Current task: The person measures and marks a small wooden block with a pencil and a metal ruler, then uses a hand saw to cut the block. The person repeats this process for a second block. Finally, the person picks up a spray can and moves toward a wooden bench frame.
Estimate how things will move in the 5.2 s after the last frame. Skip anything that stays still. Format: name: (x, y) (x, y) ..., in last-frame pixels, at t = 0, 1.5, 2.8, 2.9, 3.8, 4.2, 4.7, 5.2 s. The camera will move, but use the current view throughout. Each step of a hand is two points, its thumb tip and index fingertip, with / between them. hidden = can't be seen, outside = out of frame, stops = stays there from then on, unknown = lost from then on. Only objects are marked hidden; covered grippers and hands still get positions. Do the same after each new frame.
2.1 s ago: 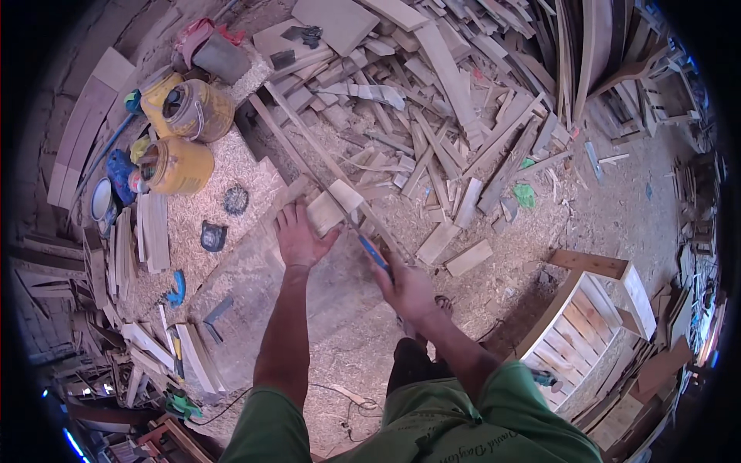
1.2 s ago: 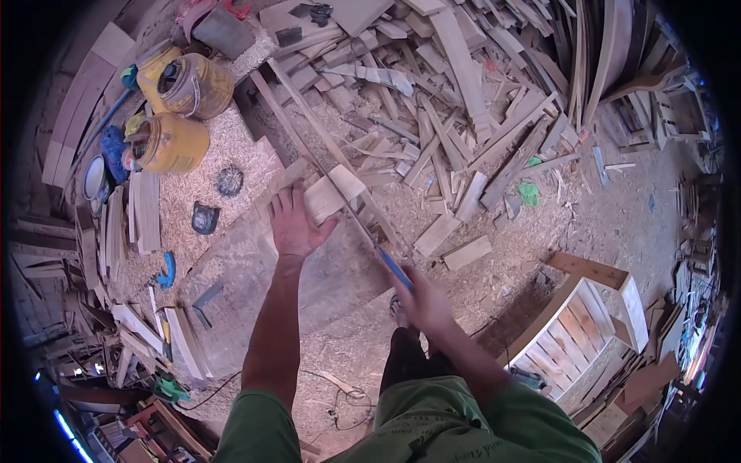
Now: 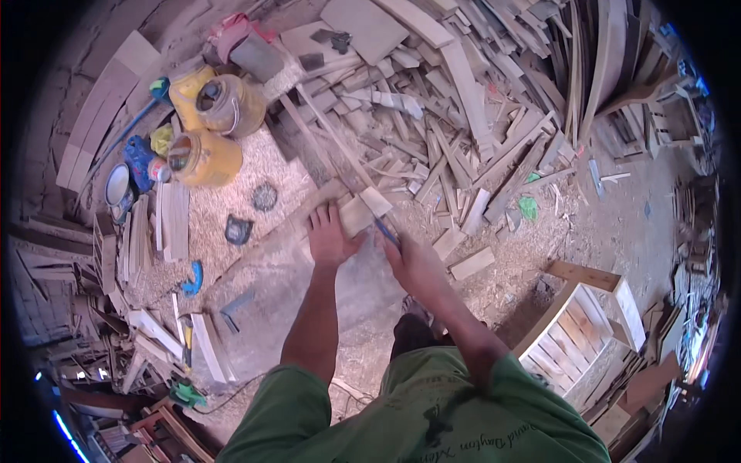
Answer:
hand saw with orange and blue handle: (365, 204) (363, 209) (392, 262) (370, 214) (399, 265) stops
short wooden block: (351, 215) (345, 220) (345, 224) (350, 222) (342, 228) (339, 225) (332, 221) (330, 223)
right hand: (386, 246)/(397, 240) (385, 252)/(398, 252) (428, 315)/(436, 304) (394, 257)/(403, 255) (433, 321)/(439, 310) (441, 326)/(443, 313) (437, 330)/(442, 317) (431, 312)/(434, 307)

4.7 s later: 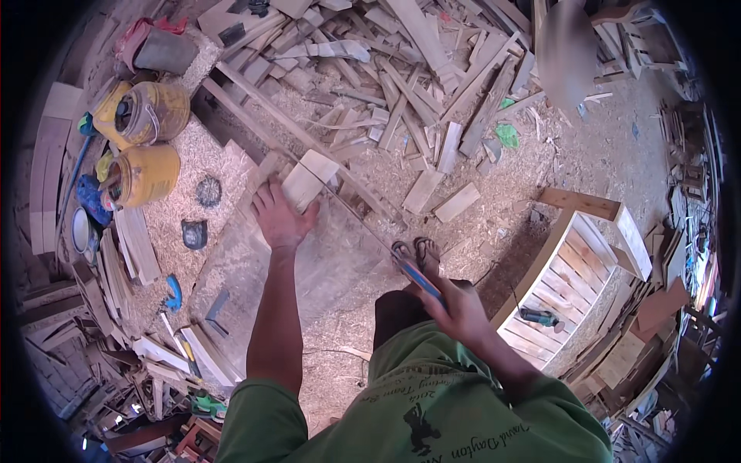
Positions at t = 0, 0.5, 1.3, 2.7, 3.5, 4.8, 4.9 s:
hand saw with orange and blue handle: (373, 234) (371, 229) (314, 305) (223, 249) stops
short wooden block: (296, 189) (296, 193) (265, 295) (232, 332) stops
longer wooden block: (212, 354) (212, 354) (212, 354) (297, 285) (307, 273) (284, 303) (283, 305)
metal L-shaped square ruler: (217, 306) (217, 306) (217, 306) (217, 306) (224, 290) (314, 279) (313, 280)
left hand: (314, 202)/(272, 174) (317, 201)/(274, 177) (288, 282)/(252, 273) (301, 305)/(275, 286) (230, 311)/(223, 311) (297, 275)/(284, 258) (297, 273)/(284, 258)
right hand: (423, 298)/(427, 282) (414, 277)/(418, 268) (415, 326)/(390, 301) (319, 335)/(303, 303) unknown

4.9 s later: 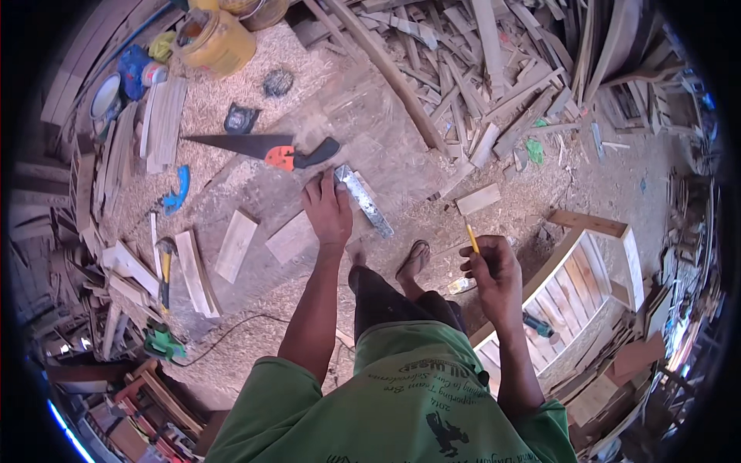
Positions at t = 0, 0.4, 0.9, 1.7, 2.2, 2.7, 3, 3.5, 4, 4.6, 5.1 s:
hand saw with orange and blue handle: (261, 148) (261, 148) (261, 148) (261, 148) (261, 148) (261, 148) (263, 147) (292, 156) (521, 112) (447, 122) (447, 120)
longer wooden block: (306, 228) (311, 225) (315, 222) (311, 224) (308, 221) (308, 221) (315, 220) (336, 165) (350, 120) stops
metal L-shaped square ruler: (359, 196) (362, 194) (367, 200) (367, 202) (216, 197) (214, 205) stops
yellow pencil: (472, 238) (410, 206) (375, 182) (394, 191) hidden hidden hidden hidden hidden hidden hidden
left hand: (340, 189)/(332, 168) (344, 183)/(333, 167) (356, 187)/(344, 168) (355, 187)/(344, 169) (200, 204)/(190, 206) (221, 212)/(204, 207) (350, 249)/(325, 209) (354, 176)/(328, 154) (371, 133)/(339, 101) (378, 83)/(357, 82) (382, 89)/(358, 84)
right hand: (473, 254)/(473, 247) (420, 219)/(416, 206) (383, 193)/(378, 178) (408, 213)/(410, 201) unknown

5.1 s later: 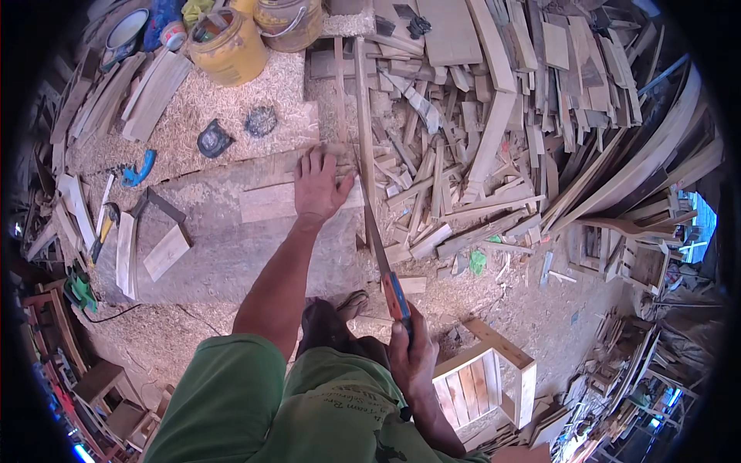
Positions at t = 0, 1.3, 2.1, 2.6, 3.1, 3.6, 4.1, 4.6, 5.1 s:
hand saw with orange and blue handle: (380, 252) (361, 178) (378, 239) (383, 275) (383, 286) (381, 288) (382, 287) (379, 287) (379, 294)
left hand: (350, 174)/(331, 159) (353, 178)/(334, 157) (343, 212)/(327, 164) stops
right hand: (396, 322)/(404, 298) (371, 219)/(376, 218) (392, 286)/(393, 282) (398, 331)/(402, 317) (397, 343)/(401, 327) (395, 339)/(398, 328) (391, 355)/(396, 341) (385, 345)/(393, 331) (385, 352)/(391, 341)

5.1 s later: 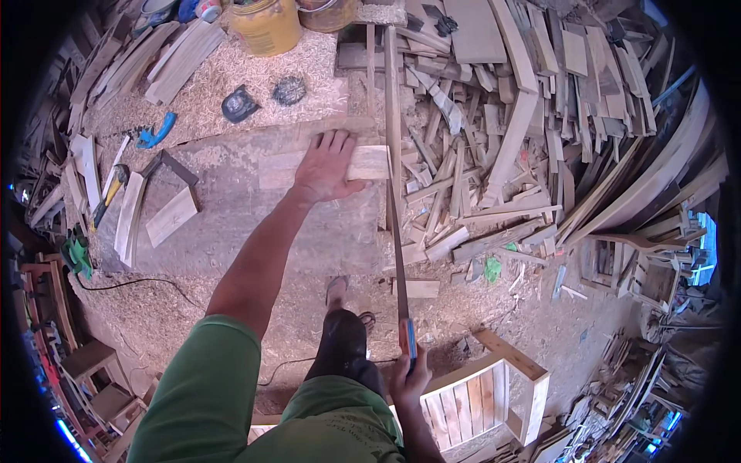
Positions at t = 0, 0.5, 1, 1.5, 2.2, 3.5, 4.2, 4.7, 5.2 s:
hand saw with orange and blue handle: (401, 275) (401, 281) (399, 275) (397, 275) (396, 195) (390, 198) (395, 275) (392, 271) (389, 170)
left hand: (366, 183)/(352, 134) (364, 183)/(351, 135) (365, 183)/(351, 135) (364, 184)/(351, 136) (371, 184)/(358, 134) (363, 180)/(351, 133) (361, 182)/(351, 131) (357, 182)/(348, 131) (372, 155)/(360, 132)
right hand: (402, 342)/(408, 331) (405, 346)/(410, 331) (403, 347)/(409, 333) (399, 351)/(407, 334) (390, 251)/(401, 240) (397, 257)/(403, 240) (391, 339)/(403, 324) (393, 343)/(409, 324) (377, 226)/(387, 222)

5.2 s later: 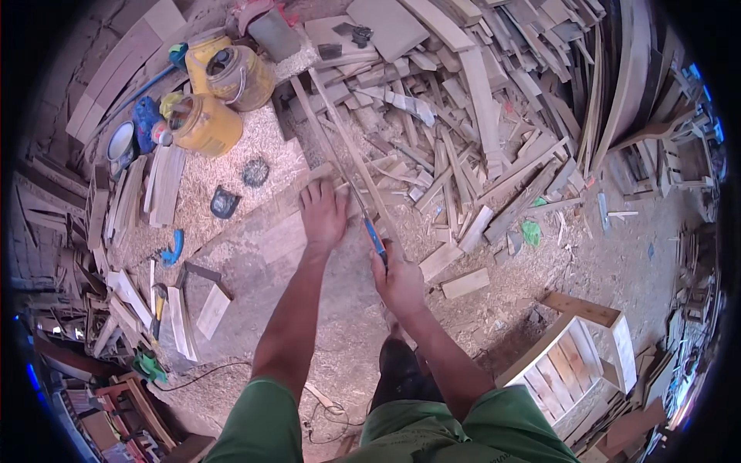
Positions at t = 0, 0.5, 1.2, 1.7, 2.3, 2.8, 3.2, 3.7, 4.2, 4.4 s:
hand saw with orange and blue handle: (360, 204) (377, 244) (358, 189) (355, 184) (371, 233) (365, 223) (354, 184) (358, 191) (358, 196) (397, 284)
left hand: (345, 196)/(326, 180) (341, 193)/(332, 188) (343, 197)/(334, 194) (342, 192)/(333, 189) (335, 193)/(326, 191) (336, 192)/(326, 188) (342, 190)/(333, 188) (343, 200)/(334, 197) (344, 193)/(335, 191) (338, 196)/(328, 194)
right hand: (371, 257)/(381, 249) (404, 316)/(413, 301) (374, 231)/(385, 233) (374, 233)/(386, 236) (393, 295)/(404, 292) (385, 279)/(399, 283) (371, 235)/(387, 236) (371, 241)/(388, 246) (379, 250)/(391, 250) (418, 345)/(429, 338)

